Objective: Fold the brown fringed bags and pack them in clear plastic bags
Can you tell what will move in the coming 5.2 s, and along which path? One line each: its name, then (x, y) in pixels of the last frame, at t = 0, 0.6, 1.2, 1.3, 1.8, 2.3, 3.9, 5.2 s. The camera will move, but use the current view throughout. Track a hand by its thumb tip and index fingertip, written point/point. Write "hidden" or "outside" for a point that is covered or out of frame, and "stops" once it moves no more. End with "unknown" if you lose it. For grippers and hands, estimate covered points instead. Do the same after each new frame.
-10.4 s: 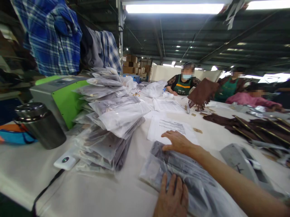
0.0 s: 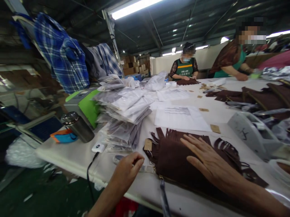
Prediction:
brown fringed bag: (188, 160) (195, 161) (191, 159) (191, 159) (189, 162) (196, 162) (190, 149) (183, 139)
left hand: (142, 161)/(143, 165) (144, 143)/(144, 137) (128, 148)/(127, 142) (127, 150)/(126, 144) (124, 152)/(123, 144) (124, 170)/(121, 158) (179, 178)/(174, 174) (148, 154)/(149, 148)
right hand: (188, 158)/(181, 141) (171, 165)/(166, 154) (154, 161)/(151, 162) (156, 155)/(154, 156) (160, 158)/(155, 158) (166, 201)/(170, 198) unknown

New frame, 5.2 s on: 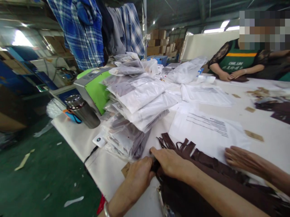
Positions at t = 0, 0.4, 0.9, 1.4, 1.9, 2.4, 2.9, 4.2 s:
brown fringed bag: (208, 181) (228, 201) (223, 204) outside outside (226, 211) (216, 204) (214, 198)
left hand: (150, 173)/(153, 165) outside/(189, 204) (169, 186)/(175, 187) (189, 203)/(203, 200) (190, 208)/(203, 204) (181, 187)/(187, 166) (194, 207)/(207, 181) (190, 195)/(215, 195)
right hand: (159, 172)/(152, 155) (189, 183)/(188, 191) (219, 190)/(212, 196) outside outside outside/(266, 215) outside outside/(277, 206)

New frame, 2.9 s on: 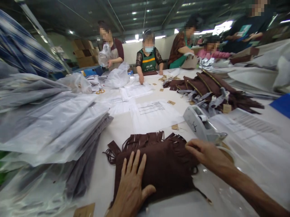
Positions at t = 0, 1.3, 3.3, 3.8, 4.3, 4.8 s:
brown fringed bag: (154, 168) (152, 165) hidden hidden (148, 160) (144, 170)
left hand: (149, 183)/(145, 157) (145, 177)/(152, 162) unknown
right hand: (186, 151)/(185, 153) (182, 144)/(174, 140) unknown

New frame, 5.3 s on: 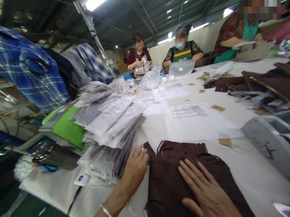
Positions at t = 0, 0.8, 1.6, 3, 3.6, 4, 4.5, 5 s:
brown fringed bag: (186, 181) (183, 174) (187, 164) (186, 172) (177, 177) (184, 180) (185, 186) (186, 205)
left hand: (143, 159)/(149, 158) (149, 160)/(148, 166) (154, 145)/(157, 150) (173, 197)/(186, 190) (149, 160)/(160, 150) (156, 175)/(162, 177) (165, 166)/(164, 149) outside/(157, 188)

